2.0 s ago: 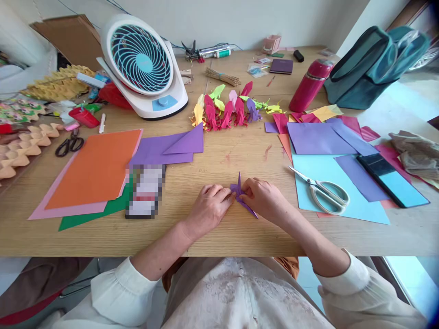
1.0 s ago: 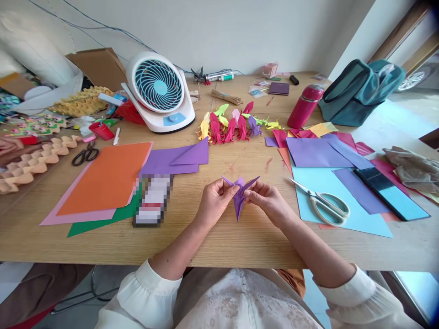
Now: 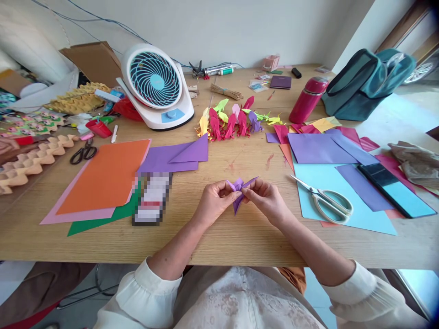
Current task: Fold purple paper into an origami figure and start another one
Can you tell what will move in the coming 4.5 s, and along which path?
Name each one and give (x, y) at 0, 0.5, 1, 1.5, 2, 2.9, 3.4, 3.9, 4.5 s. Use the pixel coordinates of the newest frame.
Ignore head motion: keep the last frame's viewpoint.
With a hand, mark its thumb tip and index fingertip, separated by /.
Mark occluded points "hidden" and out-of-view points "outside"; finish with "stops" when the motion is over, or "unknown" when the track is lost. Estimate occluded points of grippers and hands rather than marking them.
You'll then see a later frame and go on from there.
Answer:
purple origami figure: (239, 191) (235, 191) (237, 191) (239, 187) (240, 188) (240, 188) (240, 188) (241, 188) (244, 184)
left hand: (243, 193)/(235, 197) (240, 191)/(235, 196) (240, 191)/(234, 197) (240, 188)/(236, 191) (242, 191)/(235, 195) (236, 185)/(231, 192) (235, 183)/(231, 191) (232, 182)/(227, 190) (229, 179)/(229, 180)

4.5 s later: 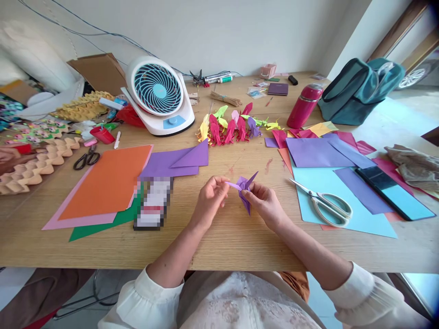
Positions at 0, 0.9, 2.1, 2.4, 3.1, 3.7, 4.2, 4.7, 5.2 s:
purple origami figure: (244, 188) (240, 192) (239, 193) (239, 193) (237, 192) (235, 194) (225, 198) (227, 194) (230, 192)
left hand: (229, 183)/(229, 184) (241, 190)/(234, 197) (240, 194)/(233, 197) (238, 191)/(231, 197) (232, 184)/(230, 194) (236, 191)/(248, 193) (231, 191)/(230, 199) (233, 193)/(237, 192) (235, 197)/(239, 190)
right hand: (241, 190)/(247, 196) (240, 194)/(243, 200) (242, 193)/(243, 198) (243, 192)/(244, 199) (237, 196)/(238, 201) (240, 200)/(234, 207) (237, 205)/(232, 209) (237, 204)/(235, 212) (240, 200)/(236, 209)

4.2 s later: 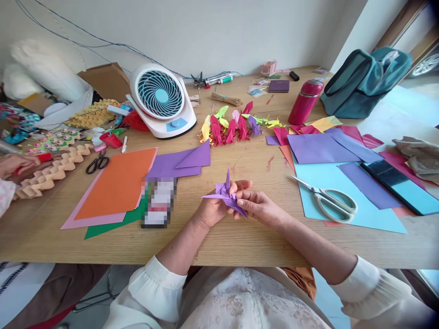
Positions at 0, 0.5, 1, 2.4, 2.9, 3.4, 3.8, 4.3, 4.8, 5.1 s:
purple origami figure: (226, 196) (227, 192) (230, 190) (242, 197) (242, 199) stops
left hand: (231, 189)/(231, 196) (233, 191)/(237, 190) (234, 194)/(239, 188) (243, 193)/(236, 194) (243, 198)/(237, 188) (238, 202)/(239, 195) (243, 212)/(248, 206) (241, 217)/(246, 204) stops
right hand: (237, 202)/(233, 207) (237, 201)/(236, 209) (240, 198)/(236, 206) (244, 194)/(246, 185) (248, 196)/(247, 184) (250, 200)/(247, 197) (249, 203)/(244, 207) (250, 212)/(244, 211) stops

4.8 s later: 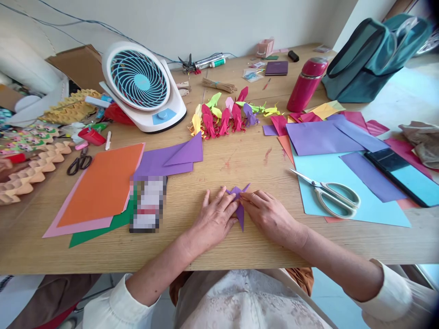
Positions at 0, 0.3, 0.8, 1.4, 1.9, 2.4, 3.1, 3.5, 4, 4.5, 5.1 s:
purple origami figure: (239, 200) (239, 201) (239, 201) (239, 196) (240, 198) (241, 201) (241, 207) (241, 204) (243, 211) (247, 207) (242, 187)
left hand: (234, 217)/(240, 203) (234, 217)/(239, 203) (238, 220)/(240, 203) (244, 216)/(244, 199) (245, 219)/(246, 202) (243, 214)/(246, 203) (242, 206)/(244, 208) (242, 204)/(239, 188) (244, 204)/(243, 196) (252, 202)/(259, 185) (257, 191)/(252, 190)
right hand: (247, 209)/(239, 206) (248, 209)/(239, 206) (255, 201)/(249, 203) (253, 185)/(247, 187) (249, 189)/(248, 190) (250, 193)/(248, 195) (251, 197)/(248, 198) (251, 197)/(247, 198) (250, 198)/(245, 198) (251, 201)/(253, 201) (251, 184)/(252, 187)

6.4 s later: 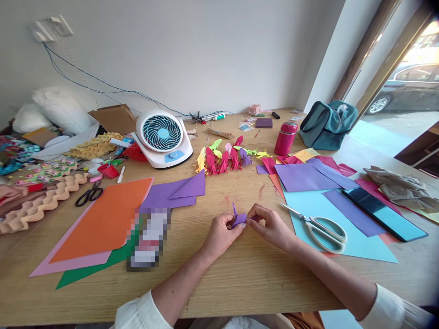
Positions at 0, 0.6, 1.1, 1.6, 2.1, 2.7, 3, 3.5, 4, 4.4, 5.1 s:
left hand: (248, 224)/(240, 230) (245, 220)/(243, 222) (243, 219)/(243, 222) (247, 225)/(244, 227) (244, 228)/(244, 231) (243, 228)/(239, 234) (243, 229)/(244, 234) (242, 227)/(242, 232) (246, 230)/(239, 235) (246, 229)/(246, 231) (245, 227)/(240, 233)
right hand: (248, 220)/(250, 224) (254, 207)/(250, 213) (251, 221)/(244, 220) (252, 226)/(244, 228) (252, 228)/(246, 229) (251, 229)/(247, 229) (251, 230)/(249, 231) (251, 226)/(248, 229) (246, 227)/(252, 225) (246, 225)/(251, 221) (249, 221)/(251, 213)

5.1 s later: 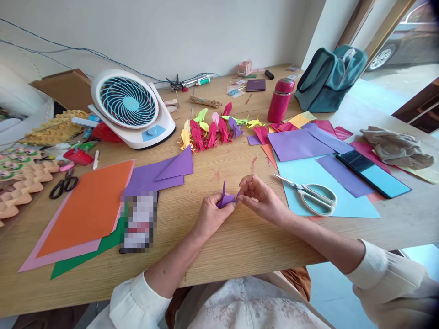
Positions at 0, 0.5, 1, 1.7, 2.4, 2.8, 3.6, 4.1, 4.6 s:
left hand: (236, 202)/(231, 209) (240, 204)/(236, 209) (241, 205)/(238, 208) (238, 201)/(230, 208) (236, 200)/(231, 209) (233, 201)/(232, 208) (237, 200)/(235, 206) (240, 200)/(238, 202) (235, 195)/(237, 196)
right hand: (239, 197)/(242, 188) (246, 196)/(234, 197) (248, 196)/(237, 198) (242, 196)/(238, 199) (241, 198)/(244, 203) (236, 197)/(244, 202) (239, 198)/(245, 204) (242, 192)/(247, 198) (239, 191)/(239, 193)

